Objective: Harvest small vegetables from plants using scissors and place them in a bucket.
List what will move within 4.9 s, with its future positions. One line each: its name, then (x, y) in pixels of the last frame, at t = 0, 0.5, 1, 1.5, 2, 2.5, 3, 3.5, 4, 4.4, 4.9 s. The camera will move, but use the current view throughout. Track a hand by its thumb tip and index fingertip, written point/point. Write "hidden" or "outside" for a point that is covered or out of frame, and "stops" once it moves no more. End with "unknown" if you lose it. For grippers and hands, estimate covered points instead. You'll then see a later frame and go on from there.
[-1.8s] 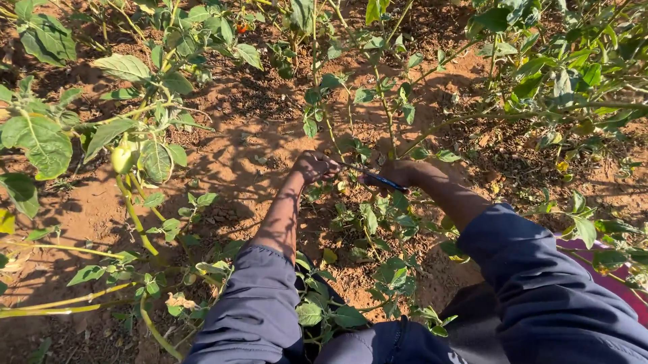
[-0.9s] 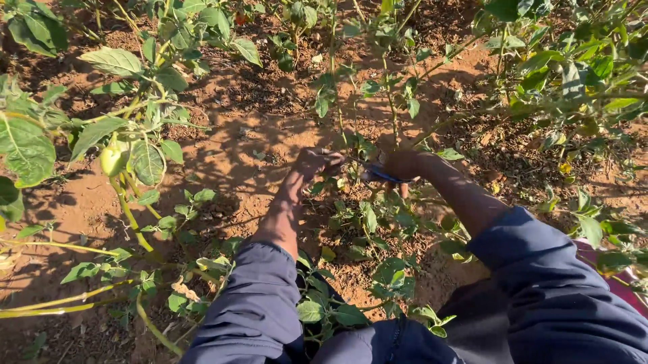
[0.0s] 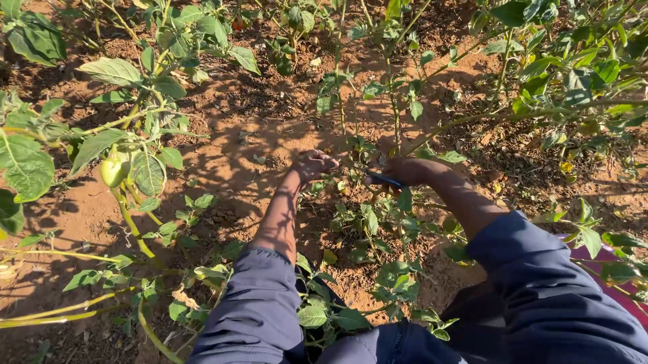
blue-handled scissors: (373, 176) (397, 140) (418, 136) (392, 93) (416, 88) (427, 87) (419, 87) (502, 118) (529, 128) (564, 143) (548, 248)
left hand: (337, 164)/(332, 161) (329, 131)/(326, 121) (306, 106)/(327, 111) (325, 87)/(330, 105) (276, 92)/(285, 104) (287, 102)/(297, 113) (316, 109)/(337, 107) (299, 118)/(287, 120) (397, 184)/(411, 180) (379, 162)/(389, 163) (365, 156)/(372, 155)
right hand: (381, 177)/(388, 182) (394, 175)/(403, 158) (400, 163)/(399, 139) (375, 102)/(384, 100) (400, 108)/(408, 103) (409, 104)/(417, 103) (404, 106)/(412, 104) (482, 137)/(476, 123) (511, 147)/(496, 130) (534, 164)/(531, 139) (553, 272)/(514, 237)

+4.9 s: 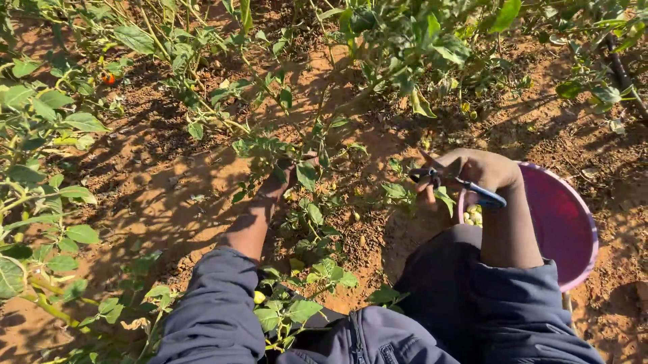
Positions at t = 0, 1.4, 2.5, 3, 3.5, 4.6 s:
blue-handled scissors: (461, 182) (528, 142) (509, 157) (489, 154) (508, 151) (512, 158)
left hand: (304, 149)/(311, 146) (329, 134)/(325, 141) (438, 137)/(425, 128) (505, 136)/(500, 122) (435, 128)/(446, 107) (465, 146)/(481, 115)
right hand: (470, 202)/(432, 183) (499, 156)/(484, 144) (457, 159)/(462, 143) (454, 149)/(451, 142) (452, 149)/(451, 138) (459, 164)/(455, 145)

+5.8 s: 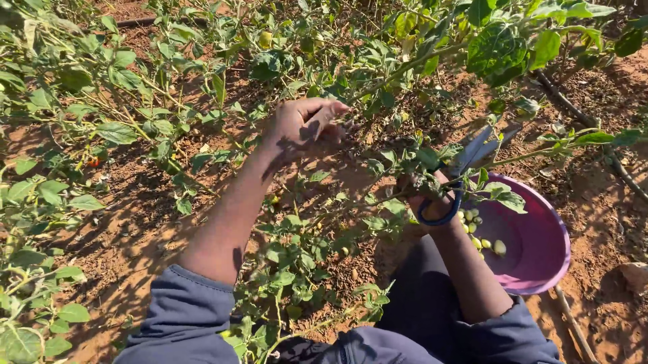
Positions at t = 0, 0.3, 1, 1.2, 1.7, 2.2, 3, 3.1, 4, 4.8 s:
blue-handled scissors: (456, 168) (451, 169) (450, 163) (455, 162) (458, 165) (459, 165) (458, 161) (450, 168) (399, 239) (218, 332)
left hand: (333, 109)/(344, 107) (334, 124)/(332, 121) (409, 174)/(420, 164) (418, 187)/(429, 174) (283, 147)/(286, 134) (262, 127)/(261, 124) (276, 177)/(278, 167) (259, 194)/(261, 169) outside outside
right hand: (413, 187)/(412, 182) (424, 182)/(417, 181) (418, 182)/(410, 181) (414, 176)/(405, 175) (421, 174)/(425, 161) (420, 160)/(425, 165) (412, 161)/(415, 167) (401, 171)/(409, 169) (369, 247)/(374, 233) (211, 338)/outside

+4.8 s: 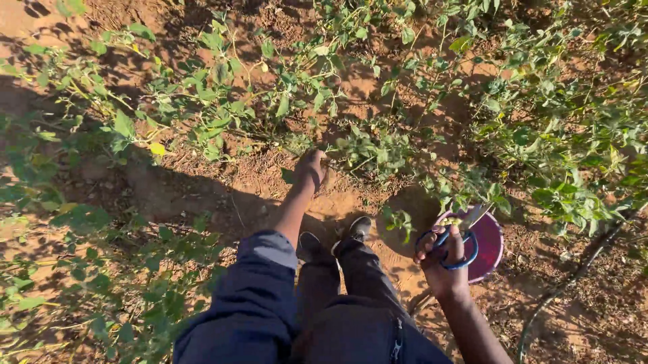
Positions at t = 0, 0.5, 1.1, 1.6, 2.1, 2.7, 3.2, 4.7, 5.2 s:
blue-handled scissors: (459, 232) (376, 186) (304, 169) (315, 162) (328, 137) (337, 143) (333, 147) (347, 147) (356, 152)
left hand: (319, 166)/(317, 149) (249, 164)/(245, 149) (232, 155)/(229, 145) (275, 135)/(274, 132) (308, 101)/(292, 105) (321, 109)/(309, 111) (324, 117)/(313, 121) (328, 122)/(320, 123) (329, 113)/(313, 112)
right hand: (455, 230)/(436, 234) (363, 205)/(360, 192) (303, 170)/(295, 172) (318, 177)/(309, 172) (356, 149)/(315, 157) (352, 141)/(324, 159) (342, 146)/(324, 162) (352, 138)/(336, 157) (361, 151)/(343, 164)

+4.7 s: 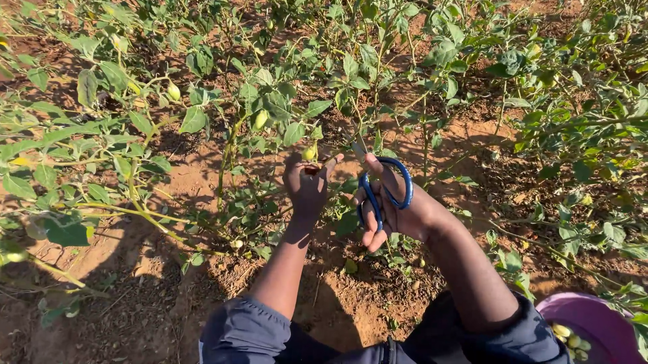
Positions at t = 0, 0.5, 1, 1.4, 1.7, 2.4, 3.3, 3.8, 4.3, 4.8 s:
blue-handled scissors: (372, 177) (391, 188) (406, 172) (391, 131) (363, 151) (419, 135) (415, 135) (420, 138) (425, 148) (403, 212)
left hand: (332, 161)/(320, 166) (331, 152)/(307, 156) (321, 140)/(310, 135) (290, 136)/(304, 137) (321, 144)/(309, 138) (320, 168)/(320, 164) (340, 90)/(337, 95) (309, 108)/(316, 101) (301, 187)/(302, 187) (270, 179)/(267, 165)
right hand: (376, 155)/(359, 204) (399, 180)/(375, 217) (367, 192)/(372, 183) (357, 167)/(358, 155) (363, 154)/(354, 147) (363, 139)/(383, 132) (361, 148)/(374, 135) (368, 150)/(380, 137) (371, 160)/(383, 141) (375, 231)/(383, 232)

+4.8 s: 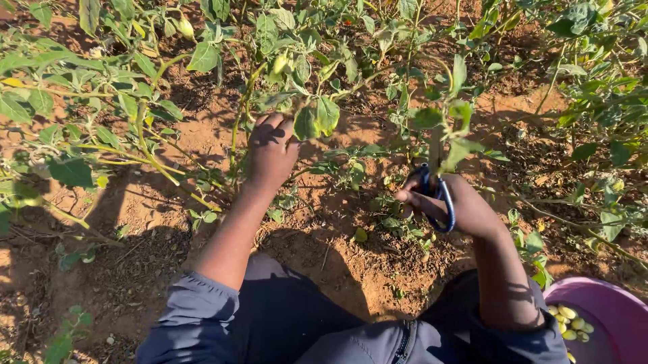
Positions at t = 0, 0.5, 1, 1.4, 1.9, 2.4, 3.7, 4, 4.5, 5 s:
blue-handled scissors: (433, 180) (450, 209) (347, 210) (374, 214) (364, 198) (376, 201) (349, 133) (345, 131) (357, 140) (338, 211)
left hand: (292, 136)/(290, 120) (294, 129)/(296, 121) (280, 147)/(282, 130) (302, 167)/(297, 160) (310, 167)/(306, 158) (326, 158)/(317, 146) (263, 137)/(267, 137) (279, 132)/(275, 136) (285, 136)/(286, 127) (305, 143)/(304, 135)
right hand: (402, 198)/(408, 199) (425, 243)/(420, 239) (359, 213)/(333, 240) (388, 206)/(361, 231) (369, 197)/(359, 221) (377, 206)/(379, 225) (341, 137)/(332, 143) (334, 149)/(336, 139) (337, 149)/(340, 146) (341, 211)/(322, 253)

